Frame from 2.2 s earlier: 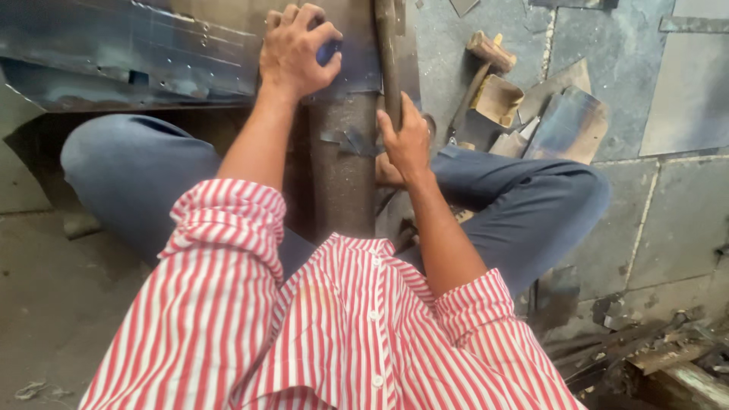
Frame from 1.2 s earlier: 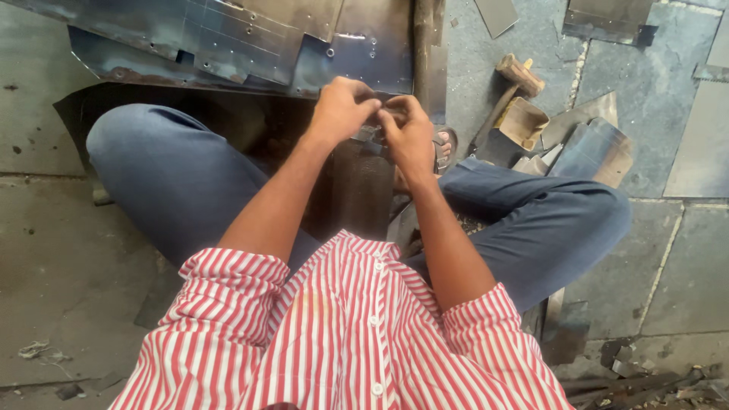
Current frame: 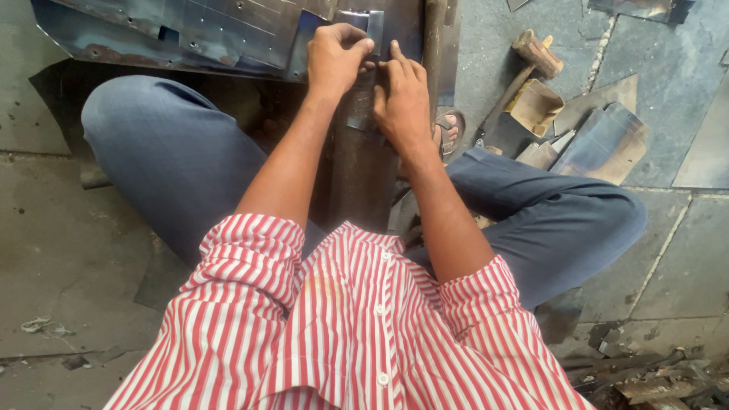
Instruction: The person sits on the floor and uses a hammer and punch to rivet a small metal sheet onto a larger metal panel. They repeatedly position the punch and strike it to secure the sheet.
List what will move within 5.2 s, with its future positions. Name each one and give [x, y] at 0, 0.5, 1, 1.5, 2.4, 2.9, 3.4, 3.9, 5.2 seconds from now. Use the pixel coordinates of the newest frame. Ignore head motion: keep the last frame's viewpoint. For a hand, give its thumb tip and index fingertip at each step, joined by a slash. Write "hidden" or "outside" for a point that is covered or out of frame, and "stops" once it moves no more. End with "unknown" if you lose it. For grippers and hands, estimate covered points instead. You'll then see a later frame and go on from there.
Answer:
metal hammer with wooden handle: [434, 46] [435, 49] [433, 87] [444, 39] outside outside outside outside [429, 59]
short hollow metal punch: hidden hidden hidden hidden hidden hidden [351, 29] hidden [377, 17]
right hand: [382, 90]/[386, 67] [420, 92]/[450, 67] [426, 128]/[428, 132] [432, 75]/[447, 78] [349, 29]/[335, 22] [359, 34]/[325, 27] [363, 18]/[350, 7] outside [432, 96]/[426, 112]

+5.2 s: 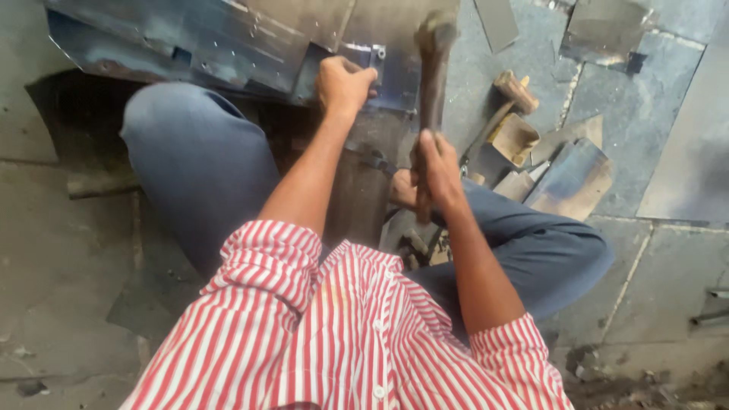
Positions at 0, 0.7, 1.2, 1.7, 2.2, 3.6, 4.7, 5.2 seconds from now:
metal hammer with wooden handle: [432, 97] [430, 76] [433, 76] [433, 76] [451, 96] [429, 122] [396, 128] [411, 138]
short hollow metal punch: [380, 52] [380, 52] [383, 63] [371, 139] [371, 139] [378, 139] [374, 35] [379, 58]
left hand: [372, 72]/[364, 78] [371, 78]/[363, 83] [372, 76]/[360, 79] [370, 77]/[363, 78] [372, 75]/[365, 77] [370, 134]/[372, 137] [374, 41]/[380, 26] [379, 58]/[382, 46]
right hand: [427, 128]/[421, 142] [429, 110]/[445, 103] [380, 65]/[387, 57] [428, 104]/[457, 82] [432, 145]/[436, 144] [415, 157]/[426, 156] [392, 173]/[407, 162] [400, 176]/[401, 177]

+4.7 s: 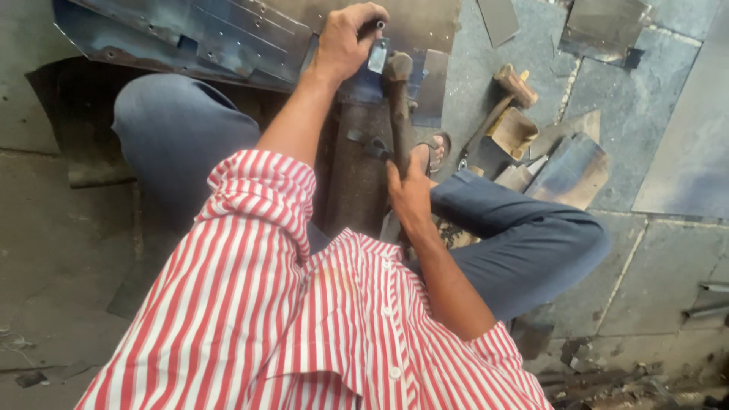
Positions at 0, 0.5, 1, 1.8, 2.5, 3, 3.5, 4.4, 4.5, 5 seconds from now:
metal hammer with wooden handle: [399, 120] [414, 129] [415, 128] [427, 129] [417, 132] [418, 129] [418, 130] [430, 104] [404, 113] [423, 120]
short hollow metal punch: [377, 26] [382, 50] [384, 47] [384, 49] [383, 65] stops
left hand: [377, 33]/[383, 17] [382, 50]/[385, 38] [385, 50]/[386, 38] [384, 52]/[383, 40] [384, 72]/[384, 56] [388, 75]/[386, 51] [381, 82]/[387, 32] [380, 83]/[373, 32] [380, 83]/[374, 32] [384, 84]/[390, 55]
right hand: [393, 165]/[408, 154] [401, 167]/[402, 168] [404, 167]/[408, 159] [411, 167]/[416, 161] [405, 169]/[409, 166] [405, 170]/[414, 156] [406, 167]/[414, 157] [414, 149]/[423, 146] [410, 148]/[421, 144] [411, 150]/[418, 150]

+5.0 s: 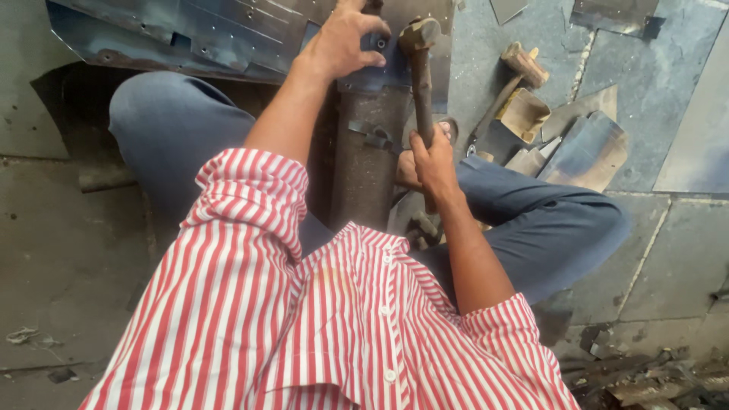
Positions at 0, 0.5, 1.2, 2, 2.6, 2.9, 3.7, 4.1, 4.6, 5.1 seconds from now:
metal hammer with wooden handle: [423, 97] [420, 96] [467, 78] [455, 86] [417, 120] stops
large blue-tinted metal panel: [245, 32] [245, 32] [245, 32] [245, 32] [256, 2] outside [227, 2] [255, 6] [278, 13] [288, 30]
left hand: [382, 62]/[386, 30] [371, 38]/outside [369, 56]/[332, 0] [368, 52]/outside [252, 23]/[204, 49] [194, 5]/[203, 12] [373, 90]/[366, 85] [379, 97]/[378, 111] [273, 102]/[278, 108] [244, 107]/[260, 106]
right hand: [413, 131]/[421, 130] [412, 131]/[418, 132] [430, 134]/[434, 136] [438, 124]/[442, 129] [458, 73]/[460, 74] outside [511, 14]/[475, 30] [446, 59]/[436, 63] [458, 54]/[450, 57] [453, 70]/[446, 70]

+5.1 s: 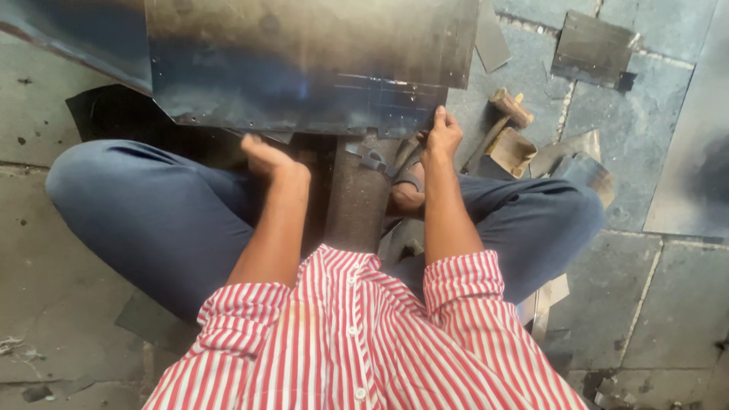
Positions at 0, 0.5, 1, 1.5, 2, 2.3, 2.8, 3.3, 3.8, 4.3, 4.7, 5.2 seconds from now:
large blue-tinted metal panel: [296, 63] [302, 56] [307, 65] [306, 80] stops
short hollow metal punch: hidden hidden hidden [361, 161] [377, 179] [385, 185] hidden hidden hidden [349, 149] [345, 128] [353, 106]
small rectangular metal strip: [355, 149] [355, 149] [355, 149] [355, 149] [355, 149] [355, 149] [374, 160] [364, 168] [354, 176] [343, 185] stops
small dark metal strip: [376, 165] [376, 165] [376, 165] [376, 165] [376, 165] [376, 165] [385, 167] [374, 167] [378, 188] [366, 201] stops
left hand: [253, 128]/[267, 128] [261, 100]/[268, 109] [296, 124]/[283, 125] [363, 162]/[365, 154] [371, 176]/[375, 175] [379, 181]/[384, 182] [390, 177]/[394, 161] [373, 171]/[374, 154] [366, 188]/[365, 174] [349, 158]/[349, 151] [354, 127]/[354, 121] [367, 100]/[365, 97]
right hand: [442, 107]/[436, 108] [442, 108]/[436, 111] [492, 127]/[494, 120] [489, 281]/[493, 280] [459, 254]/[477, 242] [455, 256]/[459, 249] [442, 227]/[443, 223] [471, 235]/[474, 232] [590, 270]/[594, 270] [380, 173]/[379, 165] [367, 172]/[364, 165] [383, 159]/[385, 157]

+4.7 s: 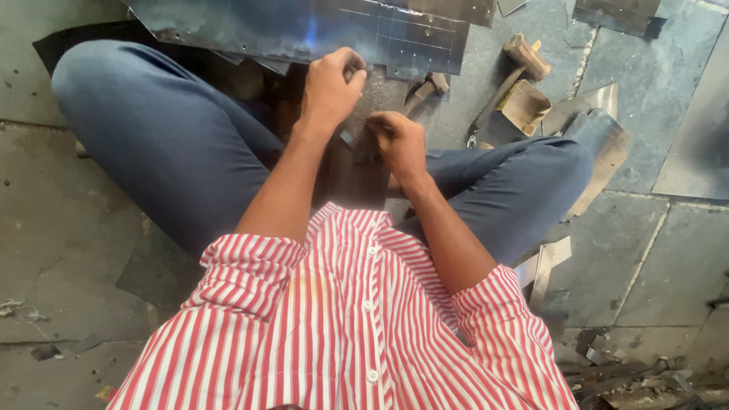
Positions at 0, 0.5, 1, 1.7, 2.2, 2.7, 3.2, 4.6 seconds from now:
large blue-tinted metal panel: [302, 25] [302, 25] [302, 1] [301, 4] [301, 5] [300, 11] [302, 17] [301, 24]
short hollow metal punch: [350, 72] [360, 45] [424, 7] [425, 14] [422, 12] [421, 17] [419, 20] [414, 5]
left hand: [361, 70]/[360, 64] [375, 38]/[373, 34] [425, 15]/outside [423, 13]/outside [424, 11]/outside [424, 11]/outside [422, 13]/outside [420, 21]/[437, 4]
right hand: [375, 124]/[371, 116] [391, 110]/[393, 107] [422, 95]/[420, 92] [428, 40]/[416, 35] [428, 38]/[414, 34] [432, 37]/[417, 33] [433, 37]/[418, 32] [433, 33]/[413, 27]

